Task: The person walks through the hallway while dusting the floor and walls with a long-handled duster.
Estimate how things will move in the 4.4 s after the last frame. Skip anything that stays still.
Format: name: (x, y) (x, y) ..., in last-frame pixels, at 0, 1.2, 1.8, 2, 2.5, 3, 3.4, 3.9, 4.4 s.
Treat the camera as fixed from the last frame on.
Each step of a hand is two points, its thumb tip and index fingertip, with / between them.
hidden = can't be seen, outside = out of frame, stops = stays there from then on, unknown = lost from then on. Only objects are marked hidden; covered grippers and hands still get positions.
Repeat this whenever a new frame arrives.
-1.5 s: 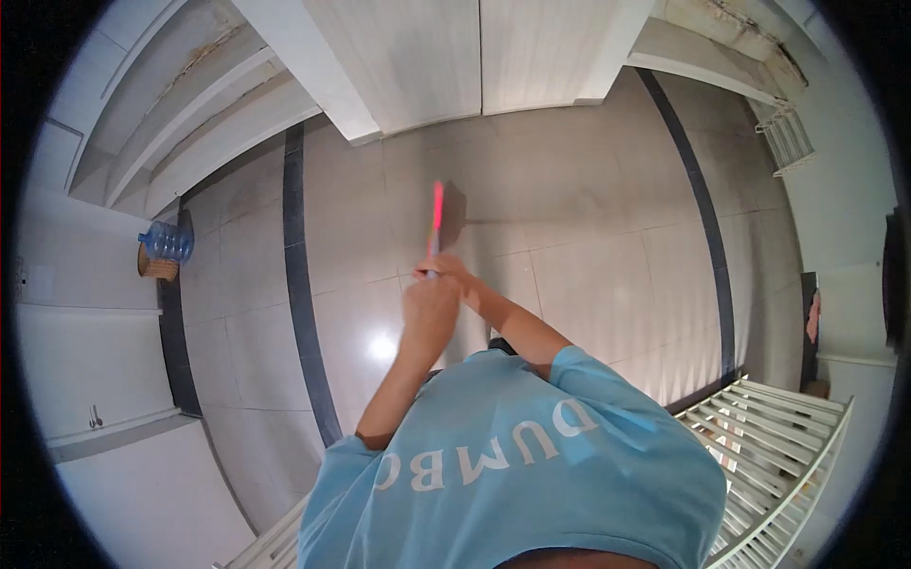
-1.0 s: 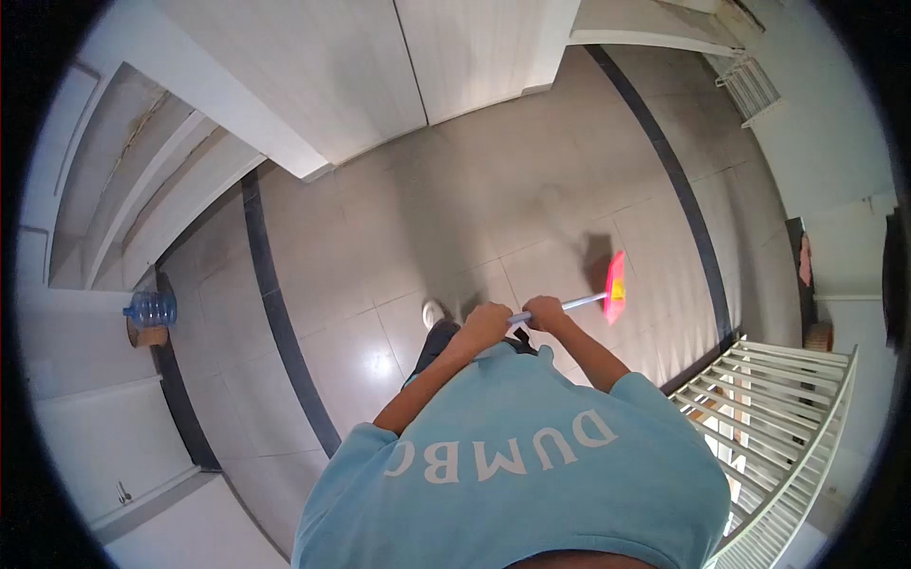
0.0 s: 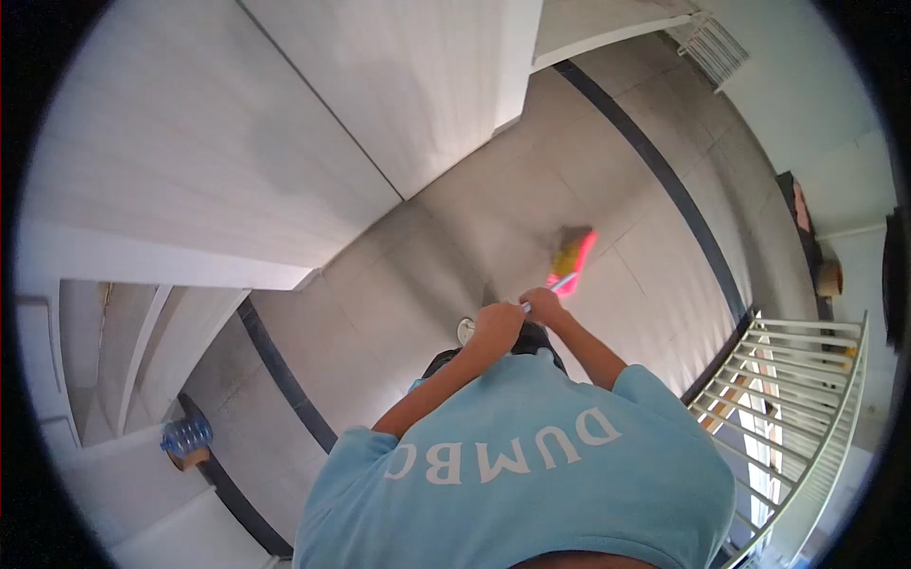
pink broom with light blue handle: (561, 283) (636, 133) (626, 91) (661, 82) (665, 38) (645, 61) (726, 84) (767, 121) (711, 149)
left hand: (517, 320)/(514, 319) (589, 116)/(588, 116) (594, 68)/(591, 69) (628, 49)/(630, 47) (706, 53)/(704, 49) (669, 92)/(666, 89) (752, 115)/(745, 109) (762, 123)/(755, 117) (778, 130)/(769, 140)
right hand: (522, 313)/(522, 305) (584, 154)/(586, 150) (584, 103)/(585, 100) (619, 92)/(622, 94) (666, 66)/(668, 62) (678, 139)/(678, 144) (683, 129)/(682, 132) (704, 135)/(717, 148) (708, 142)/(706, 147)

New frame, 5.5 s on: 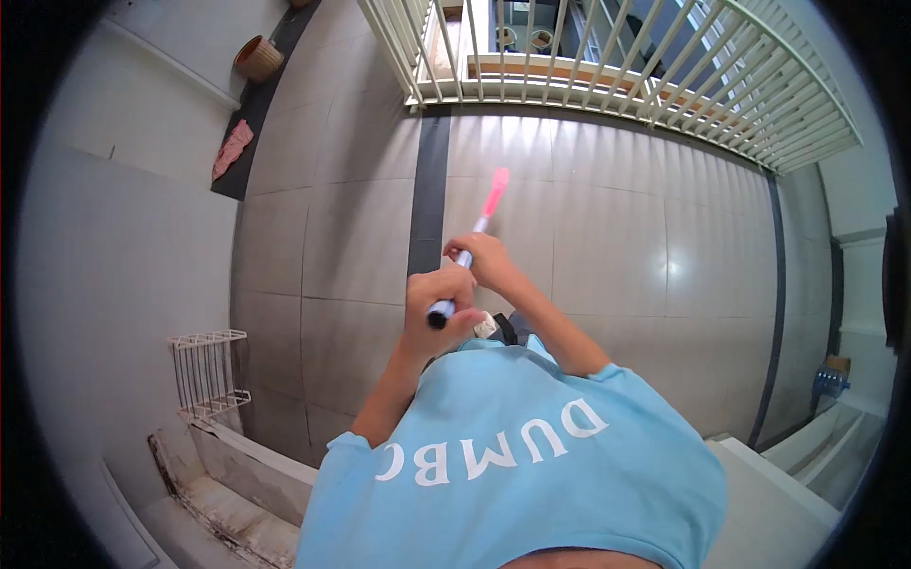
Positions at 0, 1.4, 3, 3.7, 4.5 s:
pink broom with light blue handle: (477, 232) (578, 88) (439, 85) (448, 233) (338, 138)
left hand: (486, 316)/(455, 309) (515, 73)/(518, 73) (465, 5)/outside (435, 161)/(427, 156) (385, 192)/(365, 186)
right hand: (457, 267)/(455, 255) (551, 111)/(546, 111) (453, 85)/(460, 94) (443, 198)/(445, 213) (347, 95)/(345, 107)

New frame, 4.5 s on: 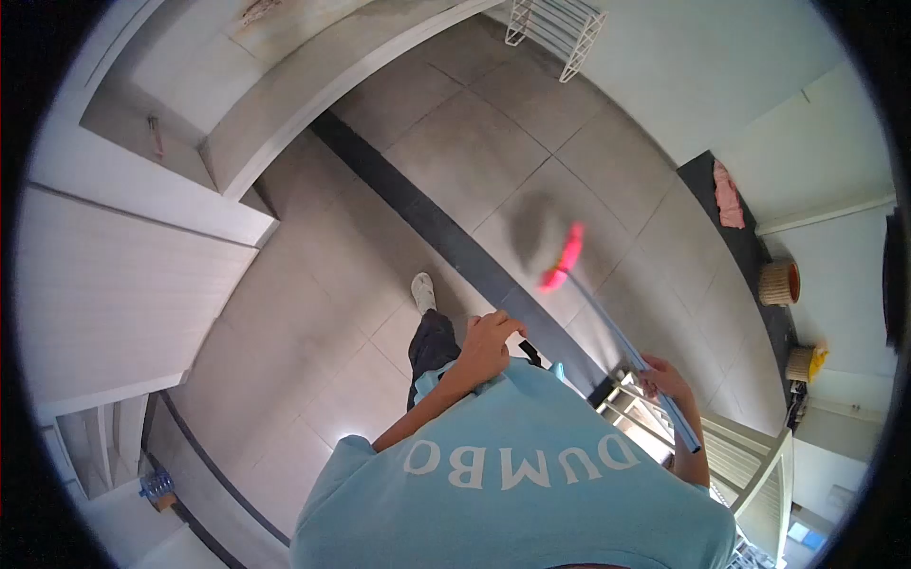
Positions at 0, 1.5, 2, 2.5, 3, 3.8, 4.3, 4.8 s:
pink broom with light blue handle: (615, 330) (428, 88) (422, 74) (523, 63) (452, 17) (589, 53) outside (585, 61)
left hand: (502, 346)/(522, 336) (414, 72)/(426, 62) (388, 27)/(392, 19) (424, 8)/(429, 9) outside outside outside outside
right hand: (640, 374)/(635, 360) (454, 99)/(450, 101) (433, 80)/(431, 83) (523, 71)/(529, 78) (459, 20)/(457, 24) (588, 57)/(588, 60) outside (590, 67)/(589, 69)

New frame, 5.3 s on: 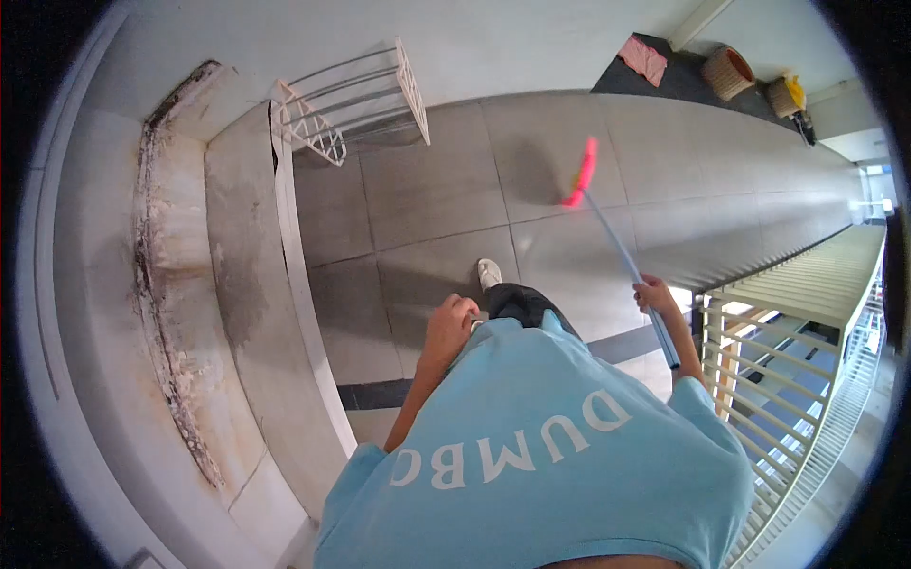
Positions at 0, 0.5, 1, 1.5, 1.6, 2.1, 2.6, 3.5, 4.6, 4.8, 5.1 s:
pink broom with light blue handle: (622, 253) (457, 362) (662, 294) (708, 203) (686, 177) (606, 111) (709, 108) (731, 69) (774, 113) (793, 114) (758, 111)
left hand: (469, 316)/(474, 312) (495, 405)/(495, 399) (614, 323)/(615, 318) (666, 231)/(665, 232) (663, 197)/(661, 198) (614, 77)/(615, 79) (672, 62)/(673, 65) (732, 60)/(732, 62) (765, 73)/(767, 78) (804, 99)/(805, 112) (778, 112)/(772, 137)
right hand: (635, 285)/(632, 281) (478, 371)/(480, 372) (677, 312)/(671, 309) (724, 230)/(716, 224) (706, 198)/(695, 191) (620, 127)/(615, 129) (713, 121)/(710, 122) (738, 81)/(733, 81) (771, 116)/(769, 116) (798, 121)/(792, 115) (756, 120)/(744, 114)

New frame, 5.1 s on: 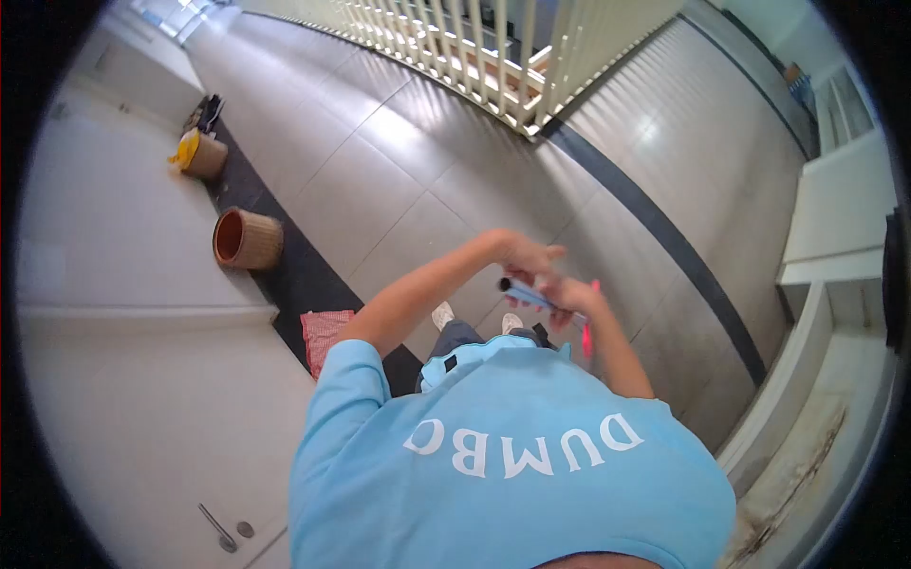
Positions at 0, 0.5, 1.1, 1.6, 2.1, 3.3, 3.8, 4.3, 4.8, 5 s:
pink broom with light blue handle: (538, 299) (462, 274) (337, 173) (523, 181) (394, 119) (313, 98) (335, 58) (326, 38) (319, 36) (338, 48)
left hand: (562, 287)/(558, 254) (417, 279)/(431, 274) (313, 212)/(318, 204) (490, 189)/(503, 189) (367, 139)/(369, 141) (298, 116)/(301, 116) (308, 69)/(320, 71) (315, 49)/(317, 51) (319, 45)/(320, 48) (335, 37)/(342, 41)
right hand: (538, 287)/(542, 309) (521, 290)/(521, 286) (461, 265)/(459, 255) (496, 239)/(493, 231) (512, 172)/(507, 168) (400, 139)/(398, 139) (406, 95)/(406, 100) (411, 59)/(411, 62) (344, 42)/(344, 49) (351, 61)/(349, 65)

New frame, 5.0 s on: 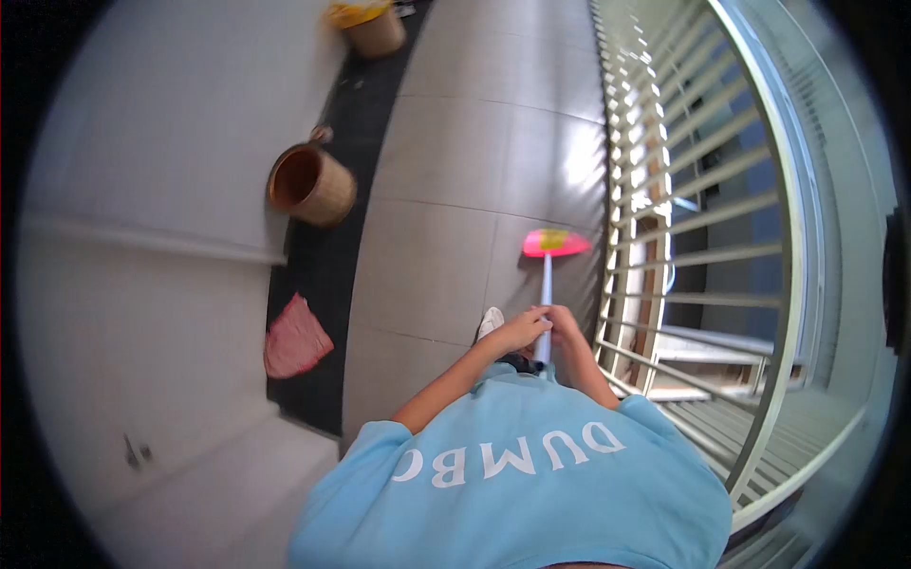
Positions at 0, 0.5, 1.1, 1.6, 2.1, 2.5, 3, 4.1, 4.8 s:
pink broom with light blue handle: (547, 287) (523, 382) (416, 397) (484, 192) (315, 261) (344, 221) (405, 77) (355, 9) outside
left hand: (548, 324)/(551, 318) (438, 440)/(437, 435) (408, 430)/(401, 424) (429, 337)/(430, 325) (303, 261)/(299, 253) (274, 233)/(271, 225) (321, 111)/(328, 104) outside outside
right hand: (538, 306)/(530, 308) (566, 405)/(552, 386) (440, 395)/(438, 391) (511, 212)/(516, 212) (337, 257)/(340, 259) (358, 219)/(363, 219) (419, 86)/(426, 86) (366, 11)/(370, 14) outside/(424, 1)

